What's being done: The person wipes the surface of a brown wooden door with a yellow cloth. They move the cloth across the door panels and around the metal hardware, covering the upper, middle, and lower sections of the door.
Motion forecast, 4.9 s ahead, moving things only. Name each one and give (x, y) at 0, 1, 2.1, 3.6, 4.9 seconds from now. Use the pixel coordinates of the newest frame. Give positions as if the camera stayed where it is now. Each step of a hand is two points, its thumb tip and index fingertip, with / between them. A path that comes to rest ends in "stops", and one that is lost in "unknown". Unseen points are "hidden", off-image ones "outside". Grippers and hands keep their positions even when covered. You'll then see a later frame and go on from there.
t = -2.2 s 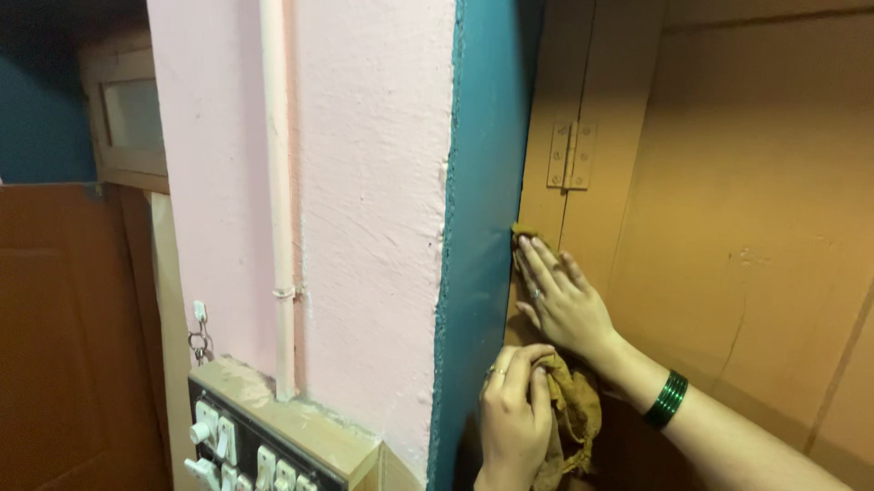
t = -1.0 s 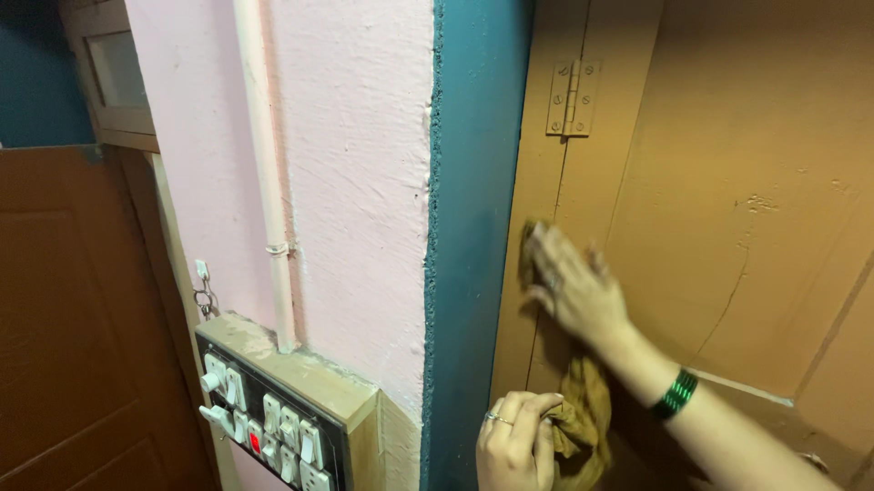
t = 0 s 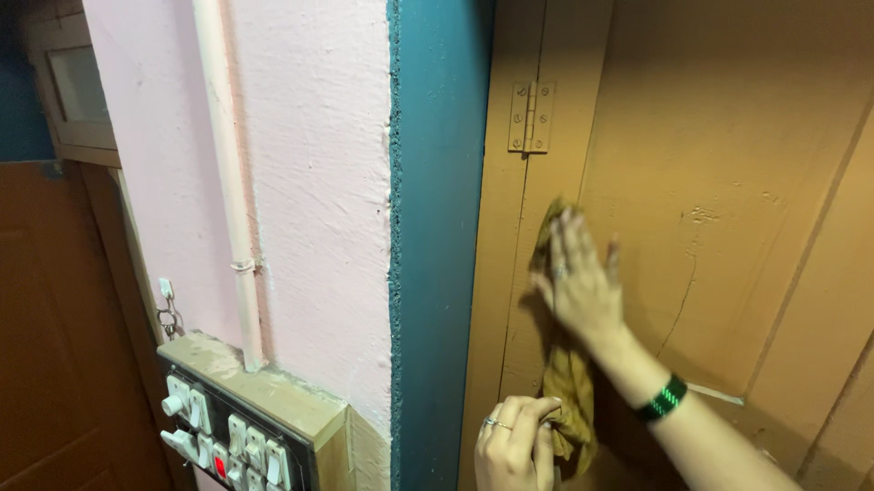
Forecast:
yellow cloth: (568, 375) (604, 321) (727, 330) (632, 412) (576, 463)
left hand: (541, 424)/(549, 402) (553, 388)/(562, 364) (616, 408)/(626, 384) (556, 427)/(564, 404) (555, 451)/(564, 431)
right hand: (535, 269)/(563, 220) (559, 193)/(606, 111) (739, 135)/outside (581, 296)/(623, 223) (563, 365)/(561, 336)

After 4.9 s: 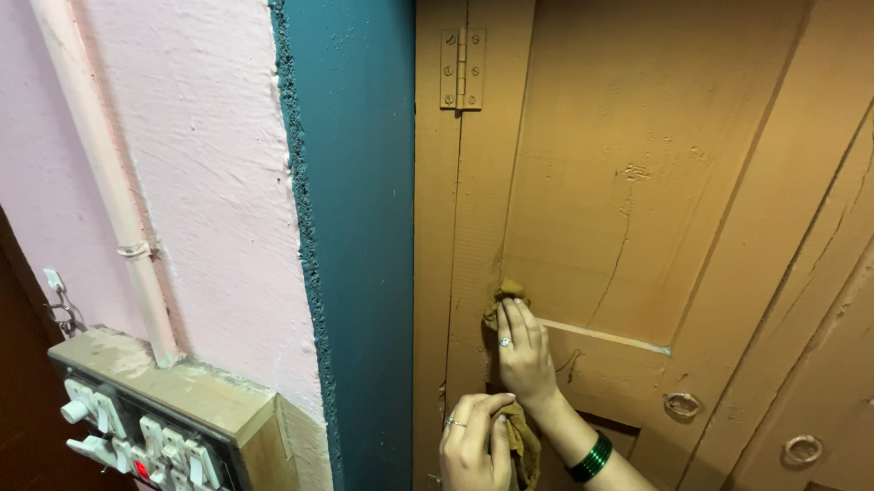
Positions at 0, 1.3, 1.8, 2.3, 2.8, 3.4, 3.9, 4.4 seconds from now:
yellow cloth: (519, 426) (538, 436) (554, 422) (592, 425) (592, 424) (683, 394) (695, 416) (833, 298)
left hand: (497, 417)/(506, 397) (512, 410)/(520, 391) (508, 376)/(517, 356) (552, 361)/(561, 343) (562, 369)/(569, 352) (605, 358)/(617, 340) (628, 372)/(642, 356) (704, 369)/(722, 349)
right hand: (508, 330)/(505, 301) (536, 333)/(531, 309) (593, 342)/(593, 323) (635, 362)/(629, 335) (622, 359)/(617, 330) (728, 215)/(756, 162) (692, 297)/(785, 247) (796, 19)/outside

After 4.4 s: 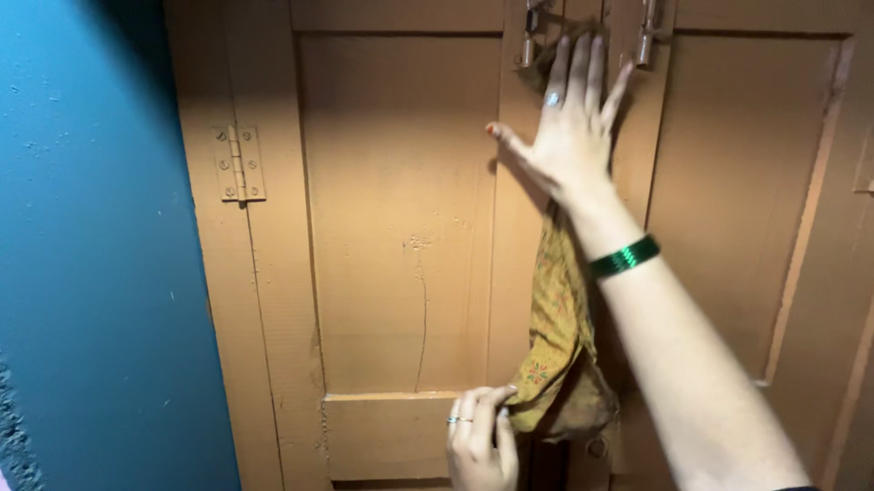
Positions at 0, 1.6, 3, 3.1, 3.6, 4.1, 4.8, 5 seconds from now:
yellow cloth: (560, 327) (585, 232) outside outside (386, 468) (223, 470) outside outside
left hand: (500, 409)/(507, 387) (552, 354)/(560, 326) (407, 481)/(416, 458) outside/(398, 471) outside outside outside outside
right hand: (490, 128)/(571, 41) outside (468, 414)/(453, 400) (458, 417)/(444, 397) (437, 368)/(419, 355) (234, 324)/(210, 296) outside (292, 485)/(264, 464)

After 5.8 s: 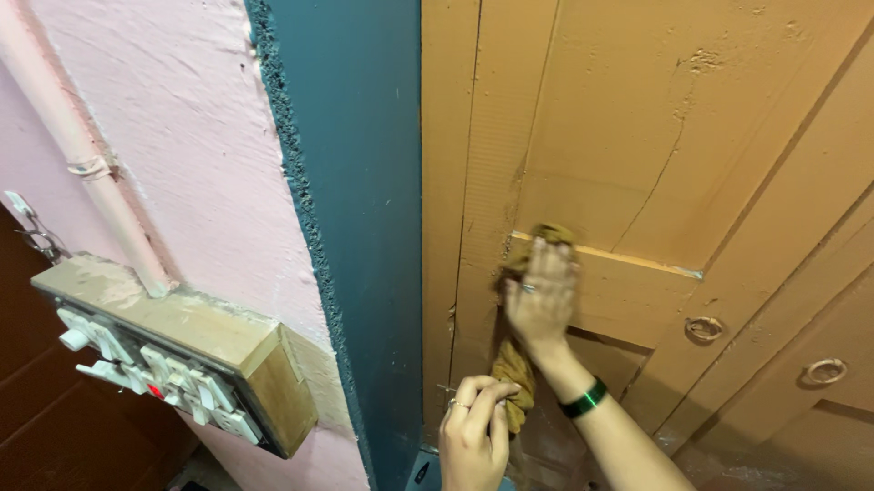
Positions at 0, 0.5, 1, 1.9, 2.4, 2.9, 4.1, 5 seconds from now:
yellow cloth: (513, 366) (556, 387) (614, 369) (638, 369) (637, 389) (625, 394) (636, 432) (614, 417)
left hand: (498, 402)/(512, 389) (536, 375)/(549, 361) (583, 348)/(599, 331) (575, 296)/(570, 249) (570, 318)/(571, 259) (556, 332)/(566, 268) (705, 320)/(700, 327) (649, 327)/(642, 325)
right hand: (512, 276)/(542, 243) (544, 301)/(548, 269) (654, 284)/(674, 262) (719, 288)/(782, 249) (729, 356)/(735, 327) (698, 364)/(707, 347) (681, 369)/(681, 352) (663, 367)/(679, 346)

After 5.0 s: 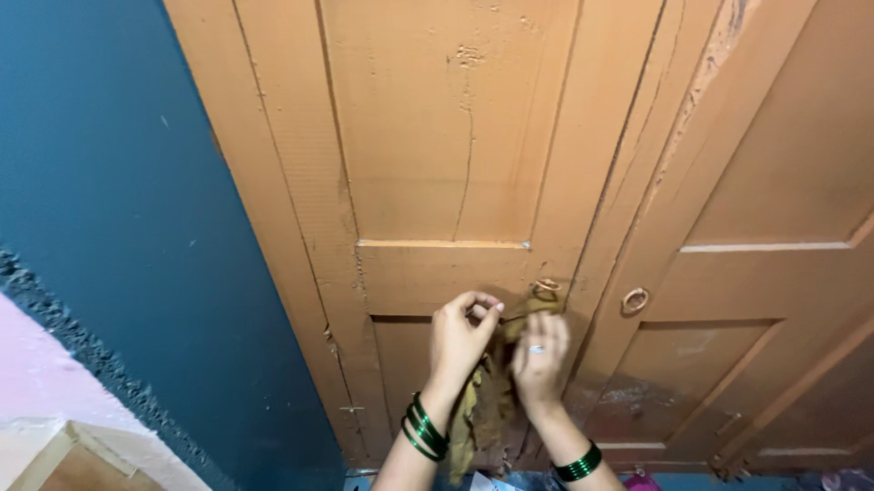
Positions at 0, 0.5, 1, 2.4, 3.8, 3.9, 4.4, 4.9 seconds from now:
yellow cloth: (489, 396) (499, 404) (586, 335) (511, 428) (420, 442) (411, 457) (381, 448) (385, 443)
left hand: (497, 306)/(492, 305) (499, 323)/(496, 319) (547, 351)/(523, 319) outside/(507, 484) outside/(376, 468) outside (352, 483)/(339, 457) (365, 485)/(364, 450)
right hand: (526, 335)/(533, 313) (551, 342)/(556, 324) (629, 182)/(635, 140) (504, 369)/(505, 342) (442, 353)/(474, 325) (424, 358)/(450, 327) (373, 371)/(384, 337) (379, 355)/(363, 339)

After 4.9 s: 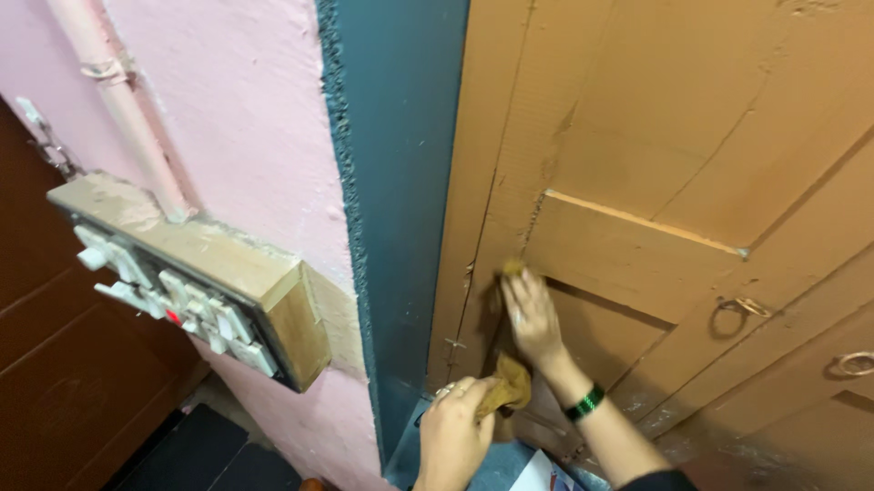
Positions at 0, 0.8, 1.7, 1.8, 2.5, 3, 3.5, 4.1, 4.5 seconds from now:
yellow cloth: (508, 382) (484, 384) (486, 381) (487, 392) (489, 419) (479, 420) (502, 431) (474, 403) (463, 429)
left hand: (487, 410)/(495, 380) (472, 410)/(474, 378) (488, 428)/(492, 404) (489, 435)/(493, 410) (480, 450)/(486, 422) (477, 456)/(483, 428) (490, 458)/(494, 434) (479, 454)/(486, 422) (464, 459)/(466, 432)
right hand: (516, 302)/(506, 281) (450, 323)/(448, 294) (449, 302)/(453, 273) (448, 320)/(449, 292) (464, 368)/(440, 344) (455, 368)/(436, 342) (489, 378)/(469, 350) (439, 324)/(445, 293) (451, 379)/(438, 351)

